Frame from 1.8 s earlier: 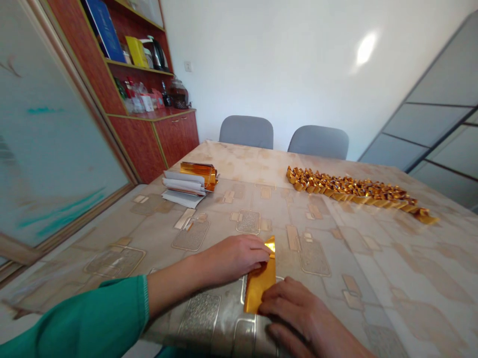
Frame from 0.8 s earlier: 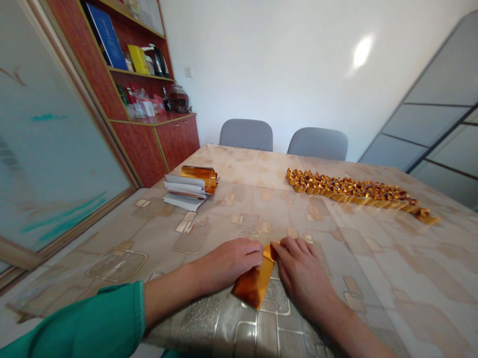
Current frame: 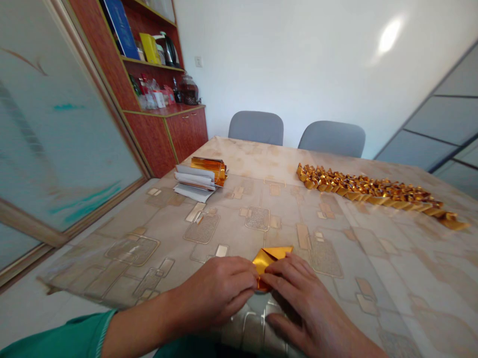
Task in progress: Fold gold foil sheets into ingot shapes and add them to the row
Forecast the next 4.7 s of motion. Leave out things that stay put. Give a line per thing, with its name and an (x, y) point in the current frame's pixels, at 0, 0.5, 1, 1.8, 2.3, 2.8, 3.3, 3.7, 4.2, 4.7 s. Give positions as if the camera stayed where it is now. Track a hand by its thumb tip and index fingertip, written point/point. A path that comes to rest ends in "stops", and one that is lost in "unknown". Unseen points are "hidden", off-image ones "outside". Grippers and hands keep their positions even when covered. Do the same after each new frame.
gold foil sheet: (266, 265) (257, 287) (257, 283) (270, 261) (269, 262) (269, 265) (274, 260) (277, 262) stops
left hand: (256, 289)/(258, 297) (250, 357)/(249, 334) (253, 318)/(247, 319) (254, 278)/(250, 281) (252, 277)/(249, 280) (254, 277)/(257, 271) (259, 281)/(272, 280) (256, 285)/(271, 284) (280, 275)/(267, 274) (272, 263)/(282, 243)
right hand: (270, 314)/(257, 288) outside/(247, 318) (256, 309)/(256, 317) (274, 272)/(275, 286) (271, 268)/(275, 279) (275, 270)/(273, 270) (278, 276)/(276, 286) (289, 291)/(271, 289) (290, 263)/(282, 267) (285, 249)/(285, 255)

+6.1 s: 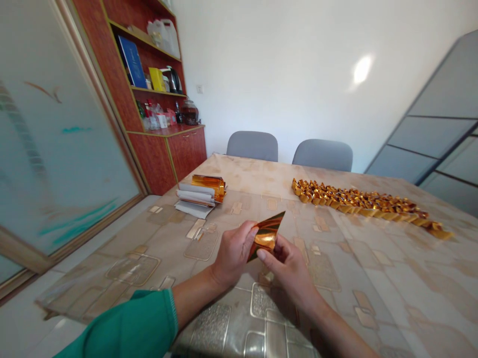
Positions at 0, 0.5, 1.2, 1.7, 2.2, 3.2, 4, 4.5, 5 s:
gold foil sheet: (265, 237) (268, 240) (286, 227) (294, 228) (299, 282) (280, 284) stops
left hand: (256, 229)/(261, 235) (260, 231)/(265, 238) (270, 244)/(273, 233) (270, 246)/(270, 223) (266, 259)/(270, 266) (264, 297)/(271, 294) (266, 299)/(275, 293) stops
right hand: (258, 250)/(255, 245) (258, 255)/(255, 254) (276, 241)/(278, 249) (284, 241)/(287, 252) (309, 315)/(297, 261) (287, 278)/(289, 286) (289, 281)/(293, 286) (287, 283)/(289, 285) (293, 287)/(287, 283)

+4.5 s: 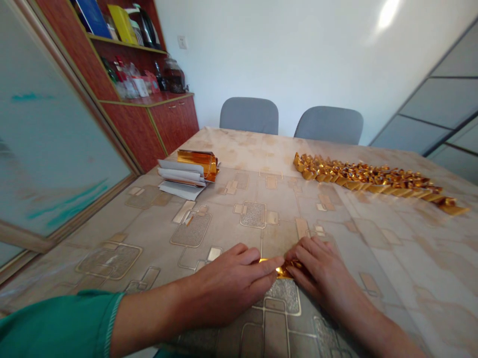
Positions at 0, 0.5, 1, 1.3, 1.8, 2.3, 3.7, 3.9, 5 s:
gold foil sheet: (281, 270) (283, 269) (286, 268) (283, 268) (286, 267) (285, 268) (276, 243) (283, 238) (281, 239)
left hand: (262, 285)/(275, 279) (265, 287)/(273, 281) (264, 294)/(285, 283) (256, 297)/(279, 282) (268, 287)/(267, 284) (268, 288)/(284, 276) (270, 241)/(268, 249) (266, 232)/(265, 240) (278, 242)/(272, 244)
right hand: (287, 266)/(290, 268) (294, 272)/(288, 266) (294, 319)/(285, 276) (294, 318)/(284, 276) (293, 316)/(285, 275) (294, 295)/(290, 265) (279, 240)/(284, 247) (302, 222)/(303, 227) (283, 242)/(282, 247)

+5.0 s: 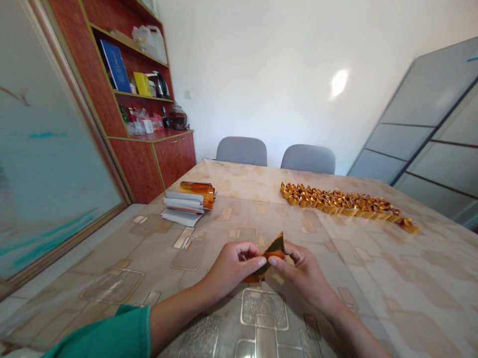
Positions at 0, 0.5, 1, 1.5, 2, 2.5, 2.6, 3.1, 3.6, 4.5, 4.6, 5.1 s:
gold foil sheet: (269, 257) (264, 257) (265, 268) (262, 263) (259, 254) (261, 248) (260, 250) (261, 241) (261, 243) (261, 247) (261, 247) (257, 248)
left hand: (266, 259)/(262, 263) (267, 254)/(261, 262) (268, 261)/(260, 266) (265, 254)/(257, 258) (260, 249)/(253, 252) (261, 249)/(254, 250) (260, 248)/(254, 250) (264, 251)/(260, 253) (265, 253)/(262, 257) (265, 254)/(260, 260) (266, 255)/(260, 261) (266, 259)/(256, 261)
right hand: (269, 258)/(270, 265) (272, 251)/(273, 264) (271, 249)/(277, 264) (278, 244)/(277, 225) (266, 269)/(256, 267) (265, 269)/(260, 266) (268, 267)/(259, 263) (267, 250)/(269, 260) (264, 254)/(270, 263) (263, 259)/(272, 266) (263, 258)/(271, 267) (260, 259)/(268, 263)

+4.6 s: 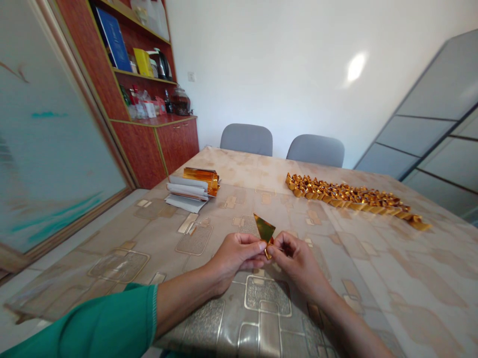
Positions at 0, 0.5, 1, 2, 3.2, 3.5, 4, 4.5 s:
gold foil sheet: (266, 237) (262, 237) (265, 239) (260, 232) (268, 250) (277, 241) (274, 263) (263, 250)
left hand: (272, 244)/(265, 250) (272, 248)/(261, 250) (272, 250)/(265, 240) (265, 239)/(259, 229) (267, 254)/(261, 244) (271, 250)/(270, 243) (274, 255)/(265, 255) (259, 240)/(256, 238)
right hand: (269, 247)/(276, 256) (266, 248)/(273, 252) (267, 249)/(274, 252) (271, 241)/(280, 258) (275, 255)/(265, 251) (276, 242)/(277, 249) (278, 237)/(282, 254) (273, 257)/(259, 249)

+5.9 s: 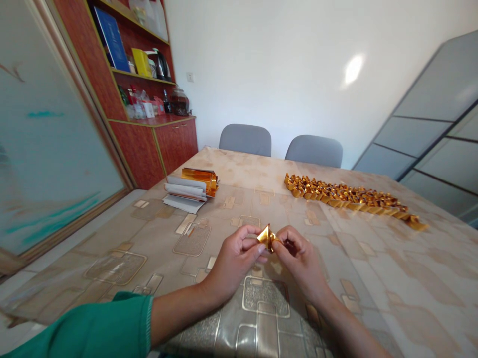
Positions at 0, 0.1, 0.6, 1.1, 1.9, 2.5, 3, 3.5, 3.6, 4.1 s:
left hand: (270, 245)/(266, 238) (270, 247)/(266, 239) (271, 245)/(265, 244) (273, 248)/(264, 246) (267, 243)/(259, 244) (270, 243)/(262, 246) (266, 239)/(257, 243) (268, 240)/(261, 241) (266, 237)/(259, 237) (262, 233)/(267, 236)
right hand: (273, 239)/(279, 252) (273, 241)/(277, 253) (266, 247)/(273, 254) (268, 250)/(277, 253) (270, 243)/(274, 246) (275, 238)/(276, 249) (271, 244)/(275, 254) (274, 242)/(277, 253) (273, 242)/(278, 254) (266, 257)/(268, 265)

